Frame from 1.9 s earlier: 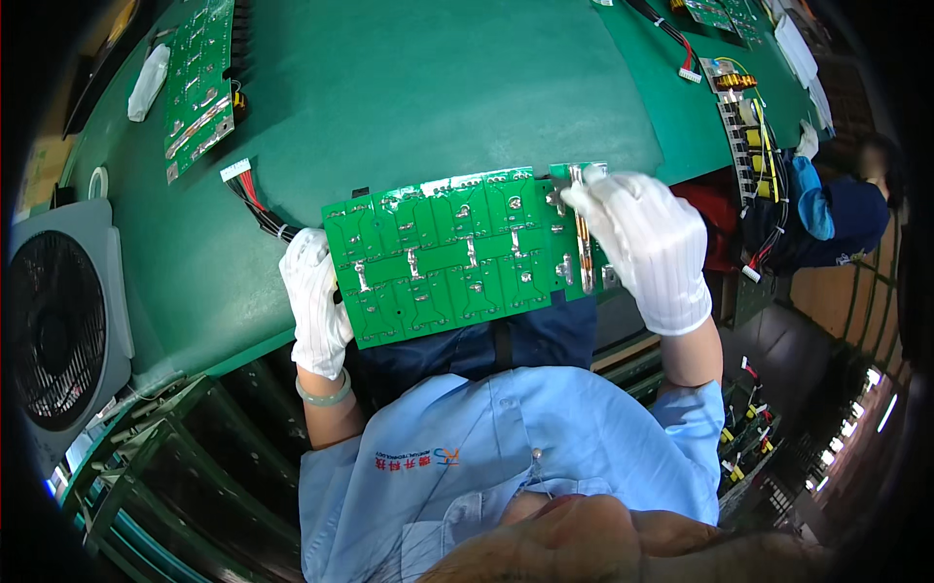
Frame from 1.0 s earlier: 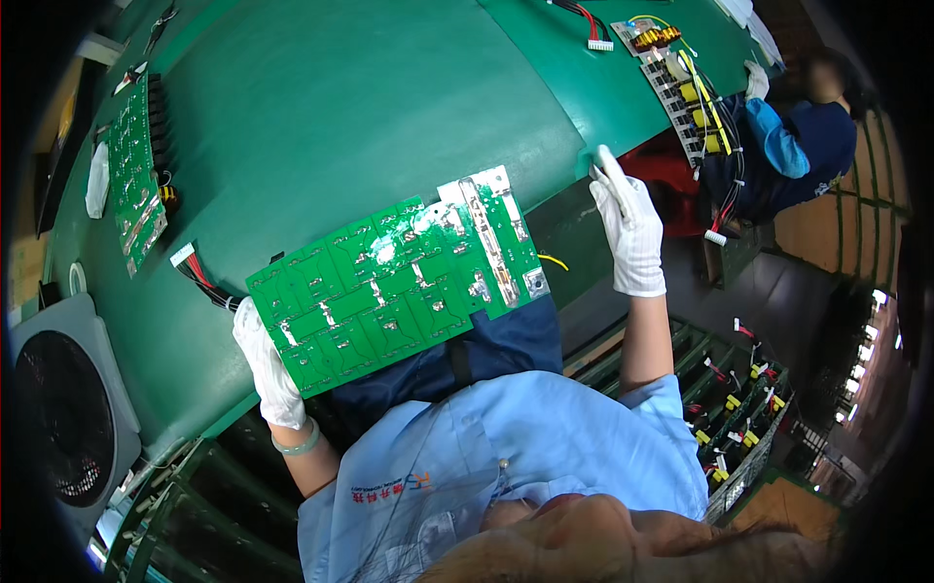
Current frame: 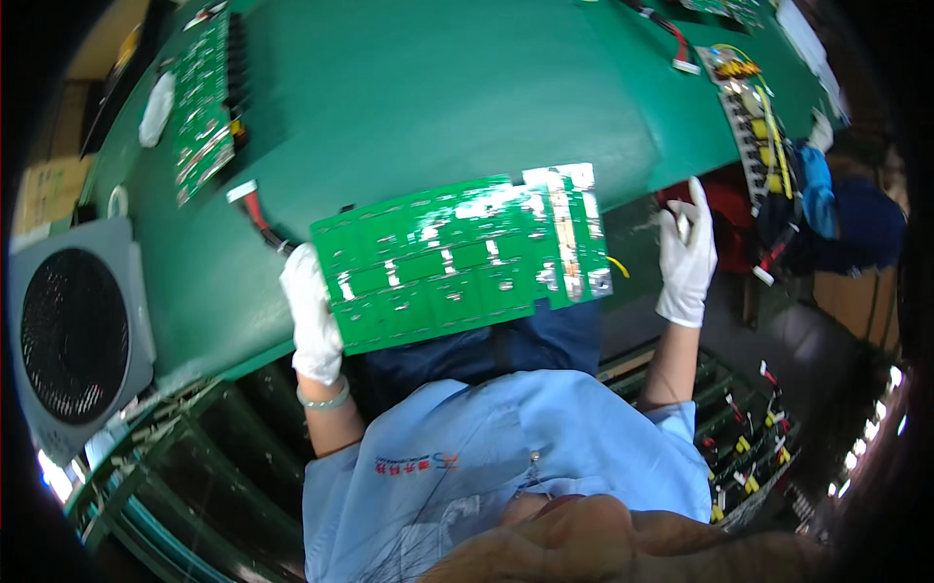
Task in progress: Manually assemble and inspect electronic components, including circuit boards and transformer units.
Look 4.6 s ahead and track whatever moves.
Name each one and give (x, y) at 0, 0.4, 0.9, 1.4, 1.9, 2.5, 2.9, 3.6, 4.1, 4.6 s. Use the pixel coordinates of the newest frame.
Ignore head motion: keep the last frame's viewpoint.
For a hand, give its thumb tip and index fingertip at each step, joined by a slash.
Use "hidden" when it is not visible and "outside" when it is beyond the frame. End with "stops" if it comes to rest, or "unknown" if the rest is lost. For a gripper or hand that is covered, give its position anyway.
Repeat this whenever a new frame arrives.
green circuit board with wires: (461, 258) (465, 259) (475, 251) (467, 250) (469, 240) (470, 238) (471, 243) stops
small metal scraper blade: (680, 224) (646, 270) (596, 327) (562, 338) (569, 325) (581, 297) (579, 299) (565, 302) (557, 302) hidden
left hand: (366, 290)/(344, 265) (380, 291)/(360, 260) (384, 289)/(363, 258) (378, 284)/(358, 259) (378, 280)/(359, 256) (362, 267)/(349, 261) (361, 271)/(345, 265) (352, 273)/(340, 269) (320, 257)/(324, 237) (314, 259)/(316, 238)
right hand: (673, 212)/(684, 193) (641, 275)/(635, 266) (583, 298)/(582, 301) (540, 324)/(548, 314) (545, 304)/(546, 295) (555, 276)/(569, 274) (554, 277)/(567, 261) (542, 278)/(557, 264) (533, 275)/(550, 253) (537, 270)/(549, 248)

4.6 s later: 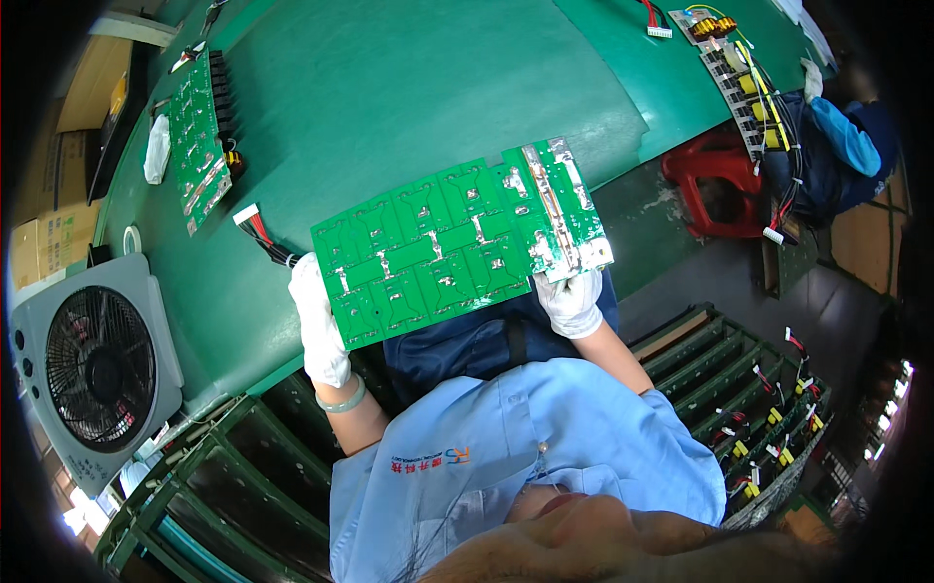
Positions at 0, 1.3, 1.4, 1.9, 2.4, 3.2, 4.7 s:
small metal scraper blade: hidden hidden hidden (665, 308) (618, 246) (617, 241) (582, 186)
left hand: (321, 272)/(322, 252) (315, 273)/(318, 251) (318, 275)/(318, 251) (319, 279)/(313, 252) (363, 296)/(346, 260) (359, 294)/(345, 258) (366, 299)/(349, 266)
right hand: (538, 256)/(546, 232) (534, 253)/(530, 230) (535, 256)/(530, 230) (621, 319)/(627, 265) (635, 261)/(636, 237) (637, 256)/(636, 220) (599, 203)/(607, 179)

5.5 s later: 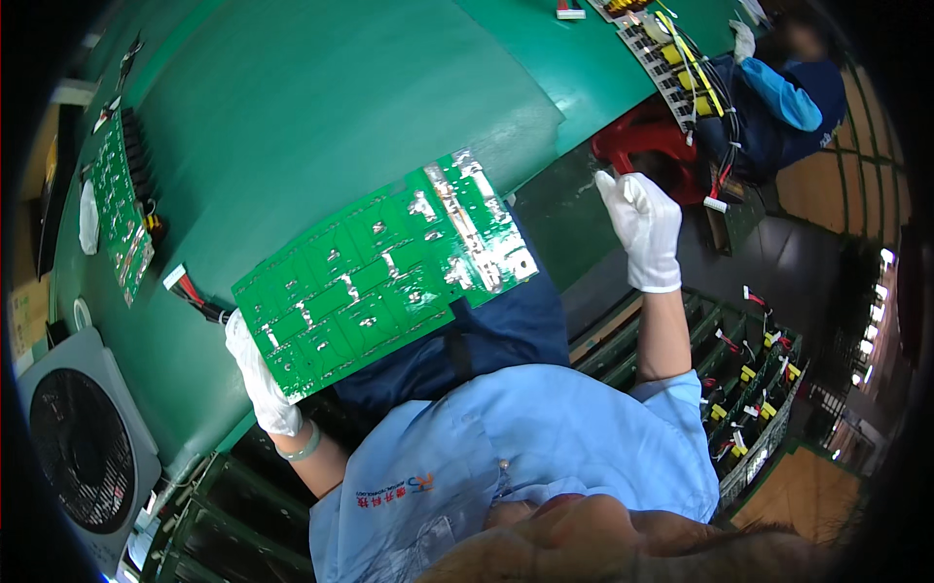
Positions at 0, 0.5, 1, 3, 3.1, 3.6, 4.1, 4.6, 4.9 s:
left hand: (283, 335)/(264, 305) (274, 345)/(243, 307) (246, 331)/(240, 301) (295, 320)/(283, 328) (309, 325)/(288, 323) (311, 325)/(291, 324) (275, 315)/(271, 333) (258, 316)/(262, 313) (253, 317)/(255, 311)
right hand: (598, 183)/(611, 189) (516, 221)/(519, 186) (523, 186)/(517, 151) (592, 246)/(585, 224) (560, 291)/(548, 281) (490, 274)/(498, 248) (471, 269)/(480, 238) (469, 271)/(467, 241) (465, 267)/(465, 244)

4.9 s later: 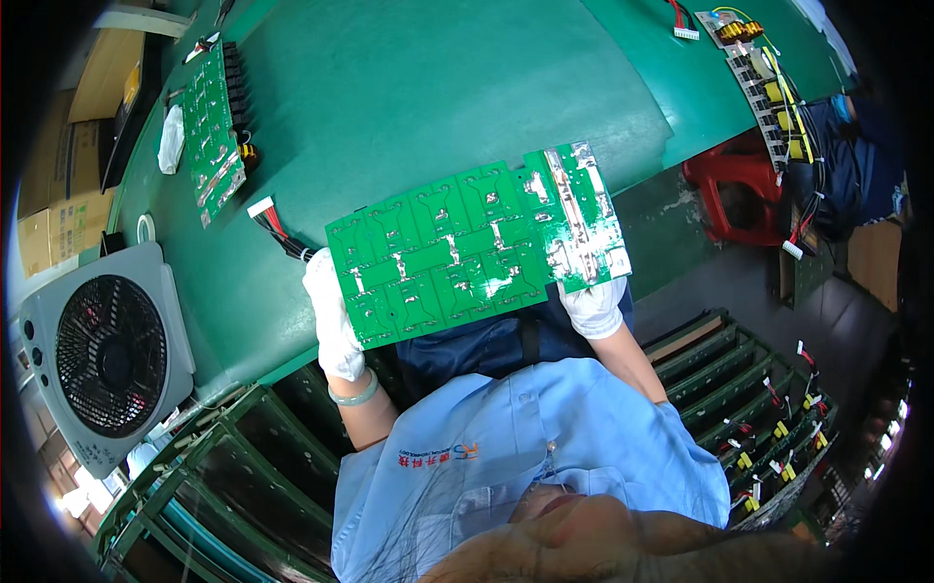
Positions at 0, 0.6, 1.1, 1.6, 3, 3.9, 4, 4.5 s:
small metal scraper blade: hidden hidden (644, 271) (584, 264) (601, 235) (659, 140) (666, 127) (527, 108)
left hand: (334, 261)/(336, 256) (333, 257)/(337, 249) (373, 277)/(364, 261) (399, 297)/(376, 258) (391, 300)/(372, 259) stops
right hand: (555, 256)/(560, 233) (560, 259)/(563, 240) (622, 301)/(651, 245) (604, 286)/(602, 253) (617, 261)/(615, 220) (685, 209)/(695, 179) (632, 135)/(638, 119) (533, 129)/(558, 112)

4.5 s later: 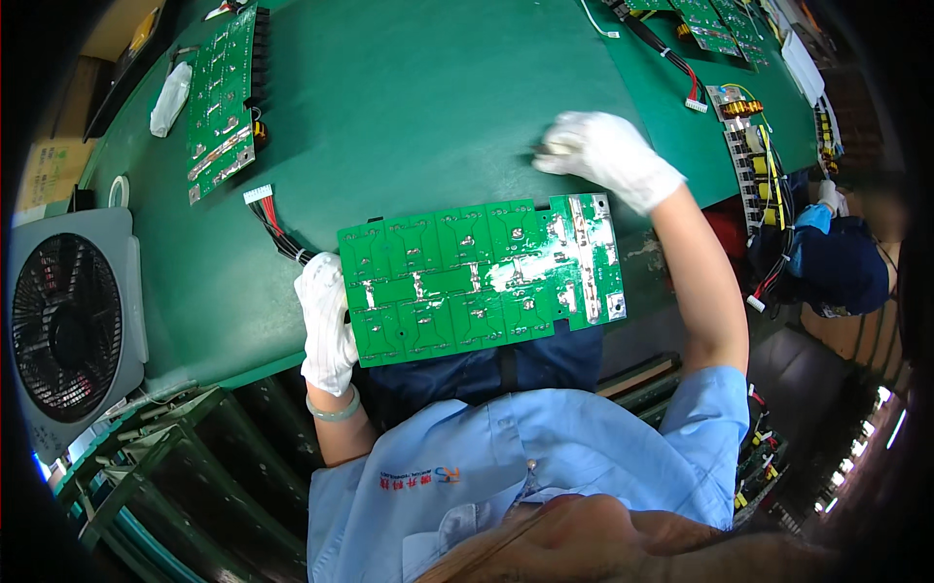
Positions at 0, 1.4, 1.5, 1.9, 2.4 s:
small metal scraper blade: (544, 149) (581, 337) (590, 362) (580, 338) (587, 319)
left hand: (383, 311)/(368, 272) (389, 295)/(371, 273) (390, 293)/(371, 272) stops
right hand: (547, 169)/(573, 157) (573, 336)/(576, 322) (574, 346)/(579, 339) (558, 326)/(577, 331) (565, 302)/(585, 279)

